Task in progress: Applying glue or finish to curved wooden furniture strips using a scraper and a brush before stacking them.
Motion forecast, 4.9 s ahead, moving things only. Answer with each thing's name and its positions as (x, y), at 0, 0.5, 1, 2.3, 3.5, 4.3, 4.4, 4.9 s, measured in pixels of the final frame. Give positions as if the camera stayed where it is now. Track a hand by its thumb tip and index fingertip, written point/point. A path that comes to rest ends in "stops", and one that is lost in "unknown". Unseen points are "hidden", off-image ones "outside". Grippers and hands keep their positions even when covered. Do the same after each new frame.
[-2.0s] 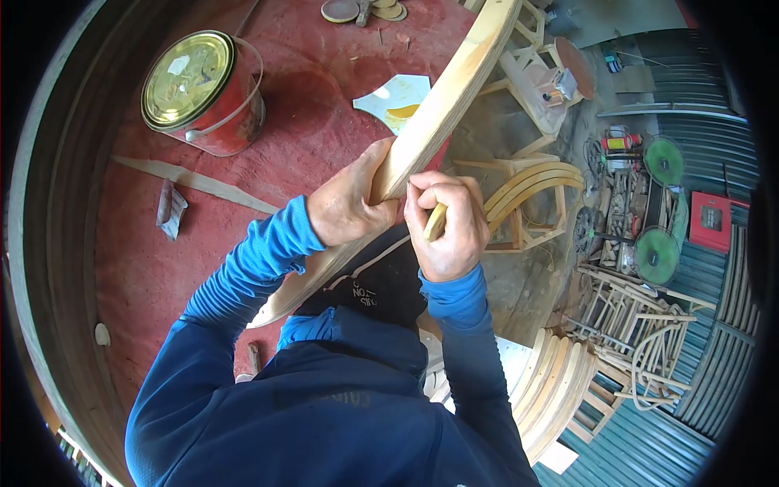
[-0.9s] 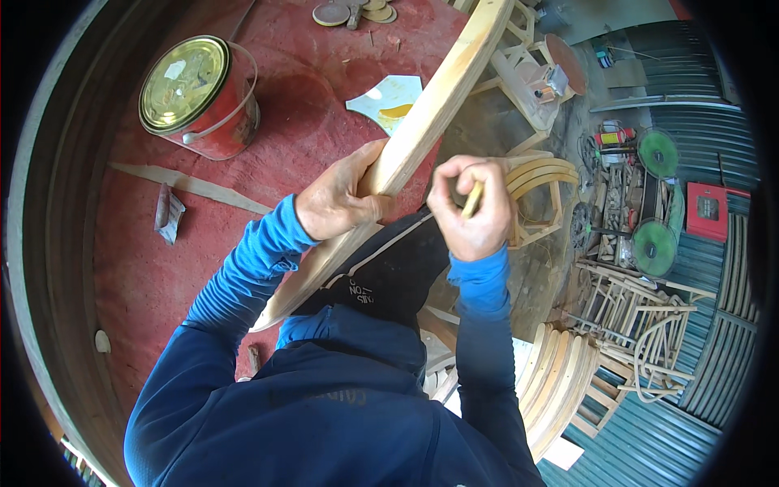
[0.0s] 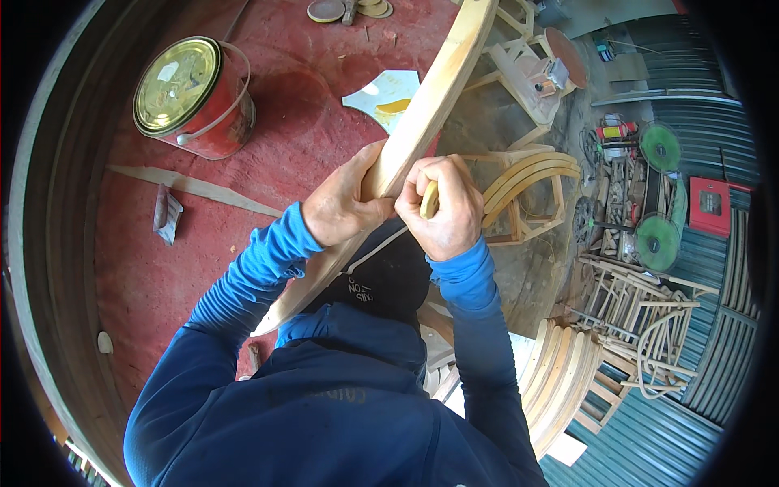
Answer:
curved wooden strip: (389, 168) (384, 163) (377, 158) (297, 159) (307, 163) stops
yellow-handled metal scraper: (428, 202) (440, 193) (434, 185) (415, 129) (390, 155) (363, 158) stops
left hand: (396, 207)/(402, 146) (378, 198)/(395, 145) (375, 192)/(388, 142) (303, 158)/(307, 160) (302, 211)/(295, 186) stops
right hand: (406, 188)/(421, 183) (400, 175)/(433, 173) (392, 165)/(424, 164) (416, 138)/(415, 127) (410, 176)/(409, 159) (378, 201)/(361, 180) stops

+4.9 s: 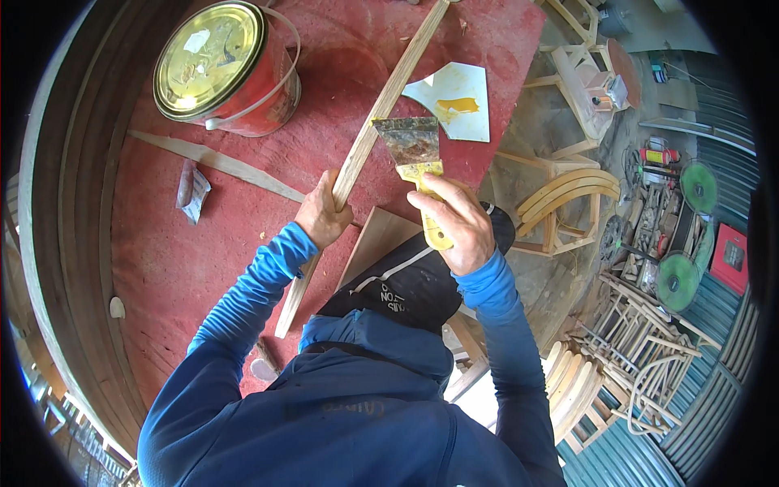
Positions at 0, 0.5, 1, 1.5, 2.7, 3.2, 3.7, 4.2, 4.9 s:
yellow-handled metal scraper: (420, 172) (425, 176) (425, 172) (431, 164) (410, 208) (413, 220) (412, 195) (388, 219) (421, 184)
right hand: (431, 219)/(418, 196) (437, 220)/(423, 194) (438, 215)/(426, 188) (445, 206)/(432, 179) (420, 250)/(408, 228) (421, 261)/(411, 240) (419, 243)/(407, 213) (400, 259)/(382, 240) (434, 218)/(428, 196)

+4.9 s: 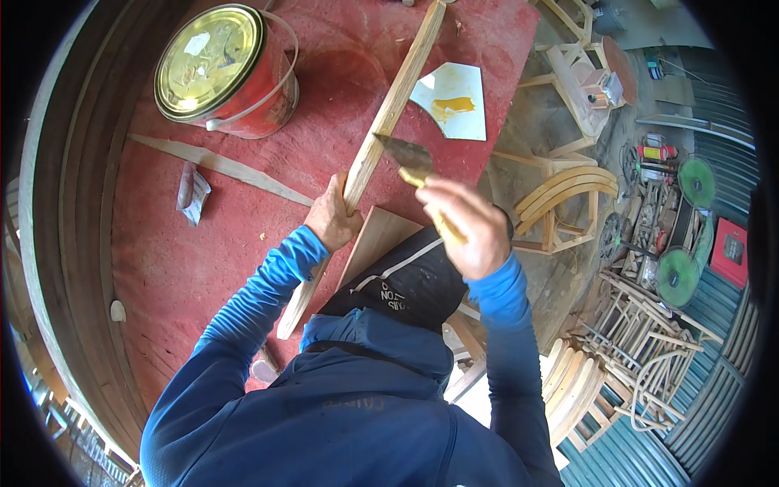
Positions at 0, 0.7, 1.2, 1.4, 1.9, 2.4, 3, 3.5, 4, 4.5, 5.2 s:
curved wooden strip: (364, 162) (359, 157) (339, 157) (322, 162) (323, 157) (305, 154) (307, 166) (306, 172) (308, 176) stops
yellow-handled metal scraper: (420, 180) (420, 161) (447, 175) (488, 158) (476, 134) (471, 136) (462, 133) (381, 175) (370, 198) (382, 182) (348, 217)
left hand: (354, 211)/(347, 178) (347, 211)/(342, 179) (314, 225)/(310, 193) (279, 253)/(278, 220) (274, 256)/(274, 227) (263, 248)/(265, 222) (268, 250)/(269, 228) (270, 250)/(270, 227) (274, 250)/(274, 225) (277, 249)/(278, 223) (278, 249)/(279, 221)
right hand: (433, 214)/(426, 192) (432, 206)/(415, 179) (461, 201)/(461, 182) (498, 183)/(502, 165) (478, 145)/(478, 130) (479, 144)/(474, 132) (495, 143)/(488, 129) (403, 217)/(385, 195) (387, 240)/(369, 213) (396, 228)/(382, 198) (363, 264)/(345, 235)

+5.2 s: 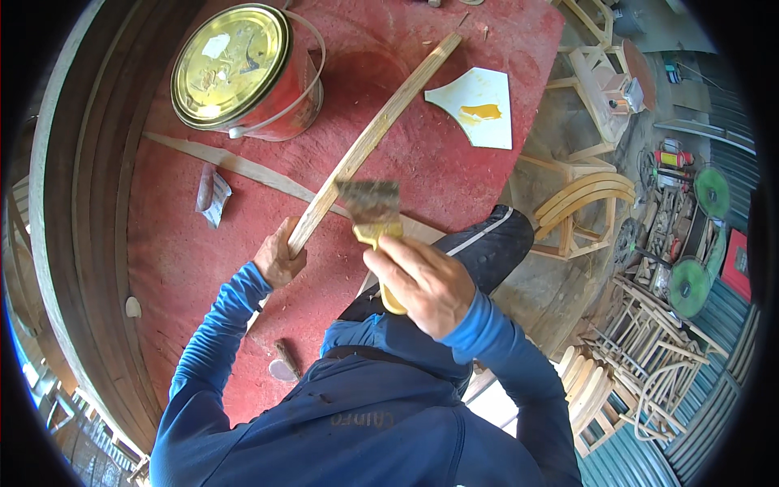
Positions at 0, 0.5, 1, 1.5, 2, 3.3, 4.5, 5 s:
yellow-handled metal scraper: (379, 233) (503, 153) (494, 149) (461, 169) (411, 206) (390, 225) (437, 173) (392, 226)
right hand: (392, 279)/(375, 251) (507, 169)/(505, 152) (501, 163)/(496, 147) (492, 195)/(490, 173) (428, 251)/(417, 231) (399, 269)/(383, 244) (450, 203)/(451, 180) (408, 266)/(400, 239)

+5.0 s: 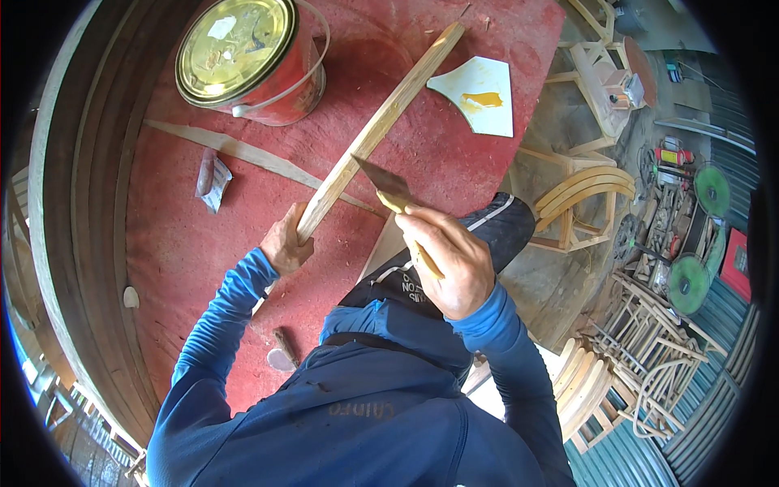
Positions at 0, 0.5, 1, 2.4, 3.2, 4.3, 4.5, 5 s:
curved wooden strip: (344, 169) (341, 174) (345, 167) (327, 184) (338, 171) (339, 175) (339, 179) (336, 182)
yellow-handled metal scraper: (397, 203) (387, 222) (416, 157) (413, 187) (509, 143) (494, 148) (489, 151) (429, 175)
left hand: (309, 240)/(309, 211) (308, 240)/(310, 210) (309, 239)/(309, 208) (281, 264)/(284, 238) (282, 268)/(286, 245) stops
right hand: (412, 244)/(405, 216) (400, 269)/(385, 240) (453, 143)/(442, 138) (422, 233)/(410, 208) (518, 160)/(516, 140) (517, 150)/(510, 138) (517, 171)/(512, 152) (440, 215)/(432, 195)

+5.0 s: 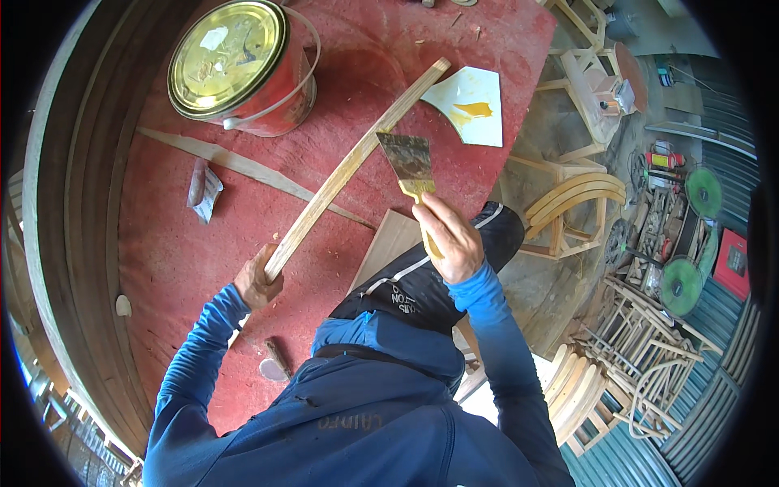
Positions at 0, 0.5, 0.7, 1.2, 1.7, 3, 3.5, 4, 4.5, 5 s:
curved wooden strip: (325, 194) (328, 195) (330, 194) (334, 190) (337, 191) (359, 198) (339, 190) (336, 190) (329, 189) (328, 188)
yellow-handled metal scraper: (417, 187) (415, 187) (402, 202) (426, 191) (415, 195) (430, 190) (404, 224) (390, 230) (403, 200) (400, 204)
left hand: (277, 277)/(280, 254) (281, 279)/(282, 257) (280, 281)/(282, 258) (283, 278)/(285, 252) (286, 277)/(288, 253) (303, 286)/(302, 260) (289, 279)/(291, 255) (287, 278)/(289, 255) (280, 273)/(285, 253) (280, 273)/(285, 251)
right hand: (428, 227)/(420, 207) (426, 228)/(416, 201) (426, 230)/(421, 204) (436, 225)/(431, 201) (424, 232)/(417, 201) (448, 207)/(442, 185) (423, 253)/(420, 228) (415, 249)/(410, 227) (417, 244)/(405, 220) (407, 253)/(400, 224)

